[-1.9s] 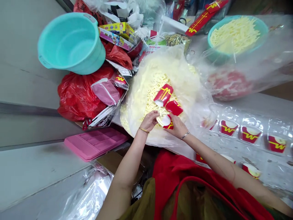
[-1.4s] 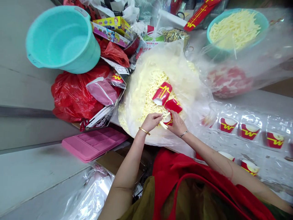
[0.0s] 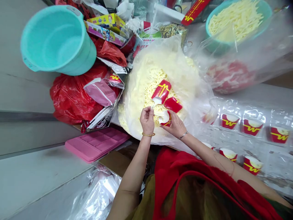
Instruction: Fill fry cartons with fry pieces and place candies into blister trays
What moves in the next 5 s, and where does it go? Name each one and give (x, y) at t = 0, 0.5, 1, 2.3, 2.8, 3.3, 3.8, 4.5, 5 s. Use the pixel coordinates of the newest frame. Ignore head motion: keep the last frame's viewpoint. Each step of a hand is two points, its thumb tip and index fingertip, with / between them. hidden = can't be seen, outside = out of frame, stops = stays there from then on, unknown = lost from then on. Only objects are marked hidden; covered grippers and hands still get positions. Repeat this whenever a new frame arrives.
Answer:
red fry carton: (165, 119) (167, 117) (171, 121) (168, 119) (171, 121) (172, 119) (167, 118) (170, 119) (172, 119)
left hand: (153, 110)/(152, 109) (163, 116)/(163, 114) (173, 123)/(173, 123) (165, 117)/(166, 115) (171, 121)/(172, 124) (159, 112)/(158, 114) (157, 114)/(152, 118) (162, 112)/(163, 111) (165, 118)/(165, 115)
right hand: (161, 126)/(167, 111) (163, 123)/(168, 110) (170, 126)/(171, 114) (164, 124)/(168, 111) (170, 125)/(171, 114) (168, 124)/(174, 112) (164, 124)/(168, 111) (168, 125)/(172, 113) (169, 124)/(174, 112)

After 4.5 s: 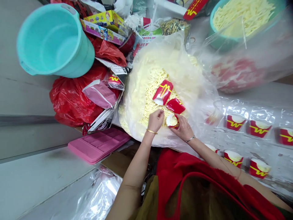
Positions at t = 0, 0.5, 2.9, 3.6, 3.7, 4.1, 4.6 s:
red fry carton: (173, 122) (174, 121) outside stops
red fry carton: (175, 106) (175, 106) (182, 109) (175, 113) (165, 108) (187, 126) (186, 125)
red fry carton: hidden hidden hidden (186, 115) (187, 109) (179, 112) (179, 112)
left hand: (164, 114)/(166, 112) (168, 120)/(168, 117) (181, 107)/(179, 99) (167, 115)/(167, 117) (161, 113)/(161, 114) (170, 122)/(174, 116) (167, 117)/(166, 117)
right hand: (171, 127)/(175, 114) (172, 126)/(177, 114) (254, 157)/(251, 149) (181, 119)/(188, 106) (179, 116)/(191, 98) (180, 131)/(187, 115) (180, 132)/(188, 115)

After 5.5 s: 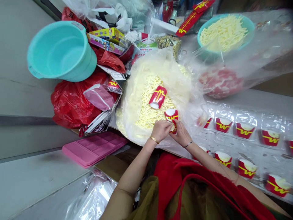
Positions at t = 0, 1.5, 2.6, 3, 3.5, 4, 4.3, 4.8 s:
red fry carton: (173, 127) (172, 129) (173, 127) (170, 127) (167, 127) (173, 127) (175, 126) (172, 127)
left hand: (170, 124)/(170, 126) (170, 129)/(172, 132) (159, 122)/(158, 122) (155, 120)/(153, 121) (165, 121)/(162, 120) (170, 125)/(168, 121) (160, 122)/(159, 123) (175, 135)/(174, 128)

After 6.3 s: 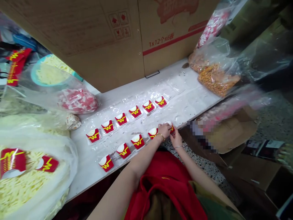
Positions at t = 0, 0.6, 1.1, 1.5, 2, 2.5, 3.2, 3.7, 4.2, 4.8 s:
red fry carton: (170, 128) (170, 131) (163, 136) (163, 136) (163, 136) (163, 136) (163, 136) (163, 136) hidden hidden
red fry carton: (48, 164) (48, 164) (51, 169) (66, 176) (77, 181) (68, 184) (55, 185) (50, 188) (57, 184) (53, 190)
red fry carton: hidden hidden hidden hidden (2, 208) outside stops
left hand: (171, 129)/(172, 130) (163, 136)/(163, 128) (39, 178)/(33, 176) (47, 195)/(52, 196) outside (40, 188)/(42, 184) outside (18, 209)/(19, 210) (28, 200)/(32, 201) outside/(5, 215)

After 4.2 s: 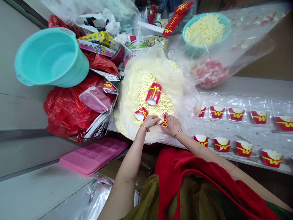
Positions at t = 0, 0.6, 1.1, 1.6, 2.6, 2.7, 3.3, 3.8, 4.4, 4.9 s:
red fry carton: (163, 120) (159, 122) (161, 120) (162, 120) (171, 123) (173, 122) (180, 119) (172, 116) (173, 117) (176, 117)
left hand: (162, 120)/(159, 121) (154, 119)/(151, 118) (156, 120)/(155, 118) (156, 117)/(154, 118) (169, 122)/(170, 121) (172, 122)/(173, 121) (167, 105)/(166, 104) (164, 113)/(158, 115) (173, 116)/(172, 118) (163, 107)/(165, 106)
right hand: (162, 126)/(166, 113) (159, 126)/(162, 117) (160, 125)/(162, 114) (161, 126)/(164, 115) (169, 128)/(170, 117) (171, 126)/(172, 116) (176, 124)/(184, 113) (168, 121)/(175, 109) (171, 122)/(173, 112) (173, 122)/(179, 111)

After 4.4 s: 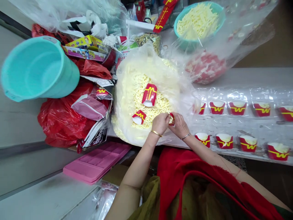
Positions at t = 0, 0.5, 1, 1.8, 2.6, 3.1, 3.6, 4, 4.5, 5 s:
red fry carton: (171, 119) (174, 118) (175, 117) (277, 124) outside outside hidden hidden hidden hidden
red fry carton: (139, 117) (139, 117) (139, 117) (139, 117) (139, 117) (139, 117) (140, 117) (138, 114) (166, 127) (173, 124)
left hand: (171, 117)/(170, 120) (160, 108)/(163, 107) (175, 118)/(174, 118) (281, 128)/(281, 128) outside outside (162, 121)/(159, 118) (143, 120)/(143, 121) (167, 135)/(167, 137) (147, 121)/(146, 122)
right hand: (170, 124)/(170, 113) (172, 124)/(177, 112) (173, 122)/(176, 111) (276, 125)/(285, 115) outside outside (277, 151)/(267, 142) (200, 137)/(195, 130) (168, 134)/(162, 121) (172, 133)/(173, 118)

